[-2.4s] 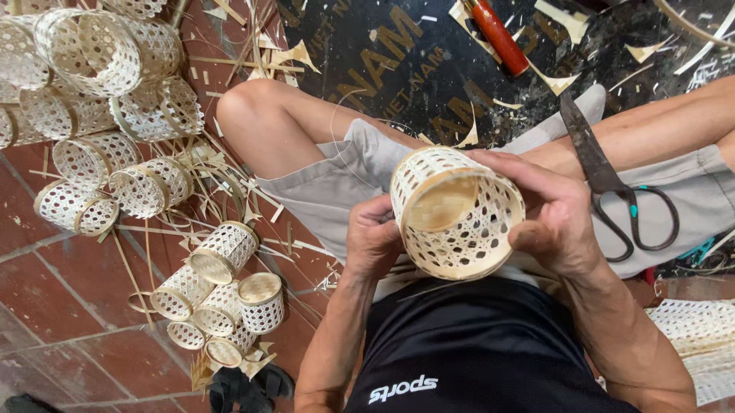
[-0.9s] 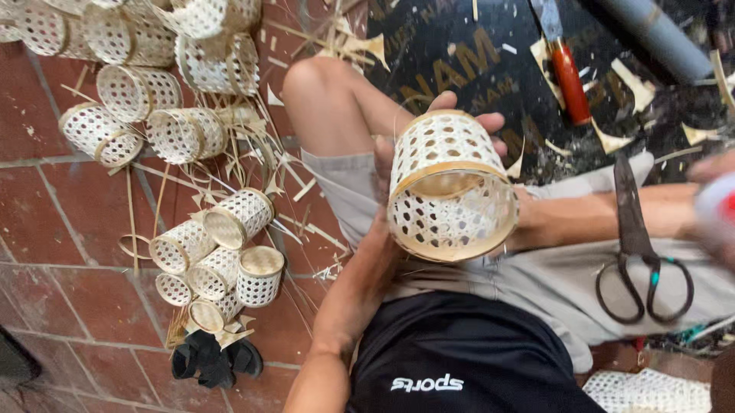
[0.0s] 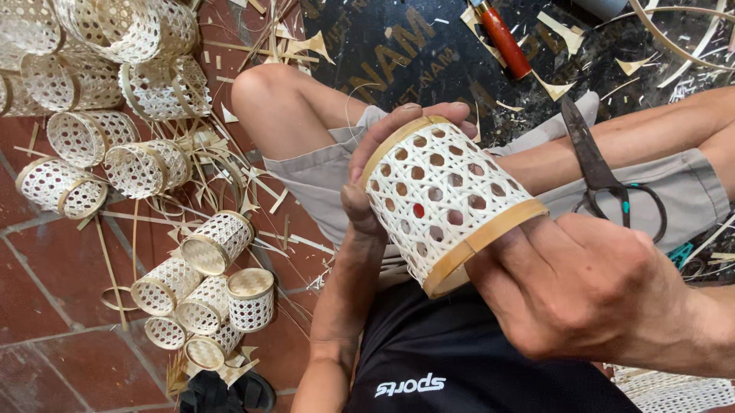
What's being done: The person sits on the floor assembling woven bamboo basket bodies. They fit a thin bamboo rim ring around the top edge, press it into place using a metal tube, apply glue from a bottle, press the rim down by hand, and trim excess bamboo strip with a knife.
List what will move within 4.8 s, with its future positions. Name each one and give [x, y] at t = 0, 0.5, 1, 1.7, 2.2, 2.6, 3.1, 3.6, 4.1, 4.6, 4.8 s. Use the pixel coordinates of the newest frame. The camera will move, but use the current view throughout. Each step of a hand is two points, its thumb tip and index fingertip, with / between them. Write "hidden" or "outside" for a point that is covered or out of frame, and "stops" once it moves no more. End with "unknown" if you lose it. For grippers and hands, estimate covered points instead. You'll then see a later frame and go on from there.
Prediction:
woven bamboo basket with solid base: [450, 204] [454, 201] [455, 231] [456, 258] [460, 208] [398, 149] [428, 146] [484, 246] [493, 261] [501, 252] [501, 247]
glue bottle with red nozzle: [442, 220] hidden hidden [486, 221] [513, 207] [565, 148] [507, 129] [536, 220] [528, 223] [570, 219] [574, 217]
left hand: [350, 194]/[416, 115] [362, 164]/[425, 110] [409, 149]/[462, 165] [436, 190]/[495, 222] [398, 205]/[439, 170] [423, 196]/[356, 108] [428, 205]/[400, 103] [417, 260]/[496, 219] [425, 274]/[500, 233] [478, 255]/[500, 190] [466, 244]/[483, 184]
right hand: [492, 262]/[491, 237] [489, 243]/[482, 214] [521, 263]/[541, 252] [558, 268]/[541, 234] [552, 229]/[550, 187] [565, 164]/[563, 133] [519, 143]/[510, 114] [554, 260]/[538, 191] [550, 260]/[537, 198] [584, 255]/[583, 199] [592, 254]/[591, 197]

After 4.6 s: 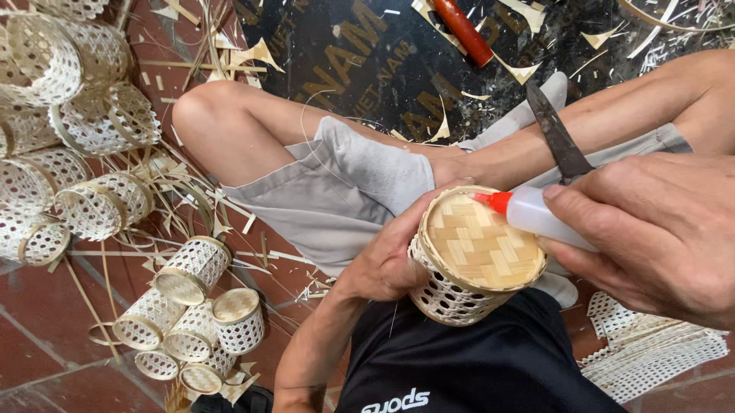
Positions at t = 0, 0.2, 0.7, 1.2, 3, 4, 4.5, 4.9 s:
woven bamboo basket with solid base: [473, 255] [472, 250] [438, 232] [417, 216] [12, 237] outside [4, 306] [56, 298]
glue bottle with red nozzle: [540, 215] [544, 211] [561, 240] [553, 266] outside hidden hidden hidden
left hand: [448, 265]/[469, 185] [434, 254]/[450, 181] [477, 300]/[417, 216] [424, 261]/[426, 251] [63, 236]/[112, 188] [35, 263]/[66, 198] [104, 233]/[34, 269] [111, 197]/[60, 195]
right hand: [558, 250]/[550, 194] [567, 246]/[558, 190] [574, 272]/[578, 226] [570, 302]/[567, 254] outside unknown

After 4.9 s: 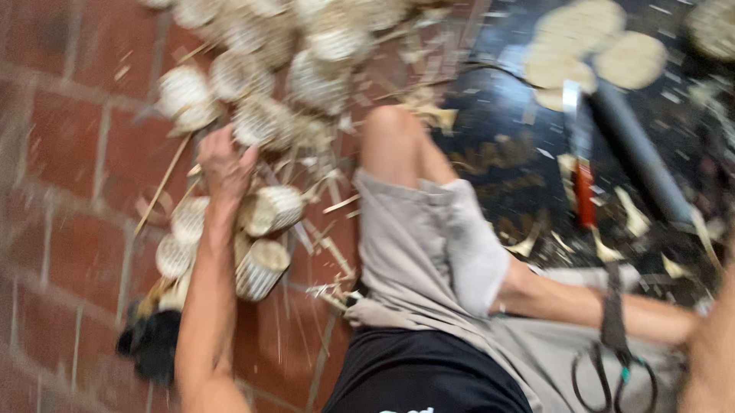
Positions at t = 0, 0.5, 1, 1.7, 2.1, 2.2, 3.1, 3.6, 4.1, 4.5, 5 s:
woven bamboo basket with solid base: [225, 188] [253, 209] stops
open-ended woven bamboo basket body: [264, 122] [249, 140] [475, 161] [523, 196] [519, 199] [521, 201] [532, 210] [532, 210] [518, 204] [515, 203] [512, 201]
thin bamboo rim ring: hidden hidden hidden [524, 195] [519, 199] [521, 201] [527, 218] [547, 222] [522, 204] [519, 201] [515, 201]
knife with red handle: [581, 163] [581, 163] [581, 163] [638, 177] [673, 207] stops
left hand: [256, 143]/[232, 120] [258, 141]/[242, 154] [444, 192]/[457, 185] [499, 197]/[506, 175] [498, 185]/[499, 180] [500, 187]/[501, 181] [523, 209]/[514, 197] [507, 229]/[519, 210] [494, 196]/[500, 179] [492, 189]/[498, 174] [505, 178]/[513, 170]

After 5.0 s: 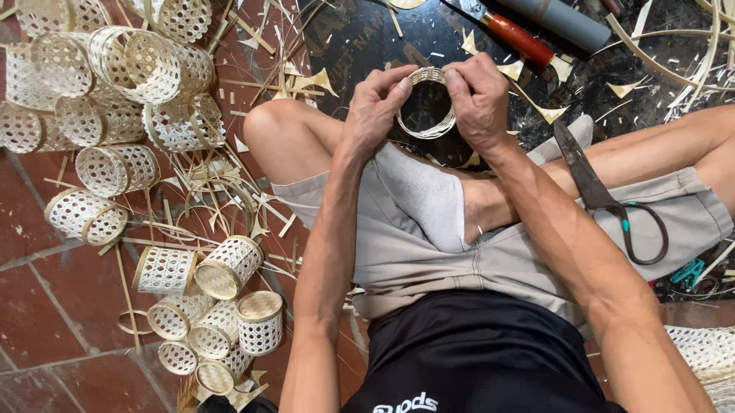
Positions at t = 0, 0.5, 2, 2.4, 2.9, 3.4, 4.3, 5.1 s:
open-ended woven bamboo basket body: [426, 103] [426, 103] [436, 111] [448, 94] [441, 87] [439, 95] [414, 88] [418, 100]
thin bamboo rim ring: [426, 102] [427, 103] [436, 119] [426, 79] [395, 98] [392, 110] [373, 97] [378, 110]
left hand: [408, 84]/[413, 72] [408, 76]/[420, 72] [423, 135]/[429, 126] [415, 119]/[414, 111] [414, 149]/[411, 137] [433, 150]/[423, 118] [395, 141]/[376, 112] [413, 146]/[399, 131]
right hand: [448, 71]/[445, 71] [447, 71]/[448, 73] [452, 141]/[460, 133] [468, 97]/[466, 75] [449, 142]/[448, 123] [446, 147]/[444, 123] [457, 121]/[453, 104] [468, 123]/[460, 123]

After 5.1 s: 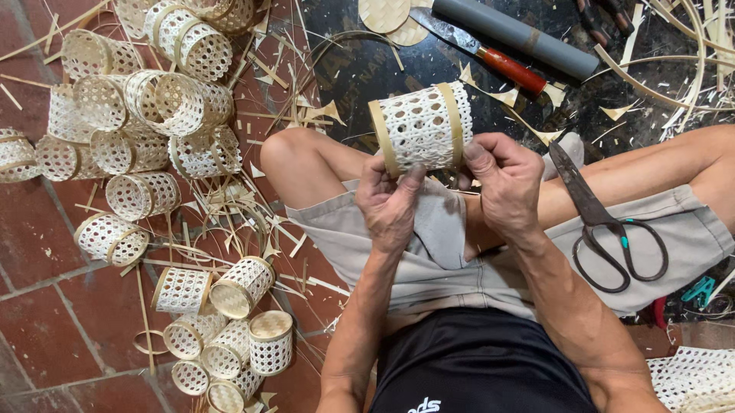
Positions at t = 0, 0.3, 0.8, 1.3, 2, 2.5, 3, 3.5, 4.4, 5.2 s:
open-ended woven bamboo basket body: [421, 128] [417, 135] [412, 128] [449, 108] [442, 118] [437, 119] [439, 117] [438, 118] [434, 128] [437, 120]
thin bamboo rim ring: [384, 139] [368, 157] [377, 147] [446, 109] [440, 134] [436, 115] [439, 116] [439, 117] [434, 128] [437, 120]
left hand: [418, 171]/[404, 157] [410, 178]/[409, 164] [424, 171]/[415, 161] [449, 146]/[451, 139] [413, 136]/[406, 115] [414, 122]/[408, 104] [419, 101]/[422, 94] [414, 106]/[416, 100] [421, 155]/[415, 157] [419, 154]/[419, 148]
right hand: [469, 149]/[461, 149] [467, 150]/[463, 146] [456, 142]/[452, 117] [473, 109]/[480, 99] [471, 131]/[470, 106] [467, 111]/[469, 99] [466, 87]/[467, 91] [465, 92]/[466, 90] [462, 147]/[469, 148] [451, 142]/[431, 134]

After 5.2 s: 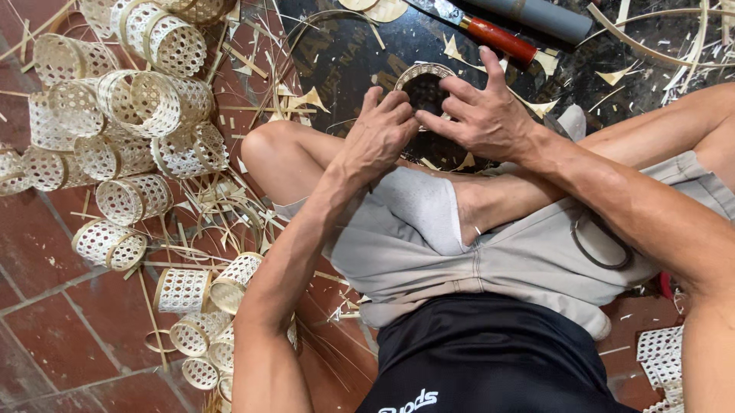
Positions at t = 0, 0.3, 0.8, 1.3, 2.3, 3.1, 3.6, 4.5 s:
open-ended woven bamboo basket body: [425, 96] [427, 96] [426, 92] [398, 28] [416, 67] [407, 79] [446, 92] [438, 89]
thin bamboo rim ring: [425, 96] [427, 93] [427, 88] [356, 27] [387, 89] [375, 88] [446, 92] [438, 89]
left hand: [409, 134]/[409, 128] [408, 130]/[418, 119] [418, 132]/[421, 129] [362, 67]/[366, 61] [421, 138]/[412, 130] [404, 134]/[396, 124] [444, 142]/[447, 124] [433, 127]/[435, 122]
right hand: [441, 119]/[419, 111] [445, 115]/[441, 106] [450, 124]/[452, 124] [514, 23]/[508, 20] [475, 98]/[491, 81] [462, 109]/[473, 79] [510, 78]/[516, 61] [464, 68]/[462, 70]

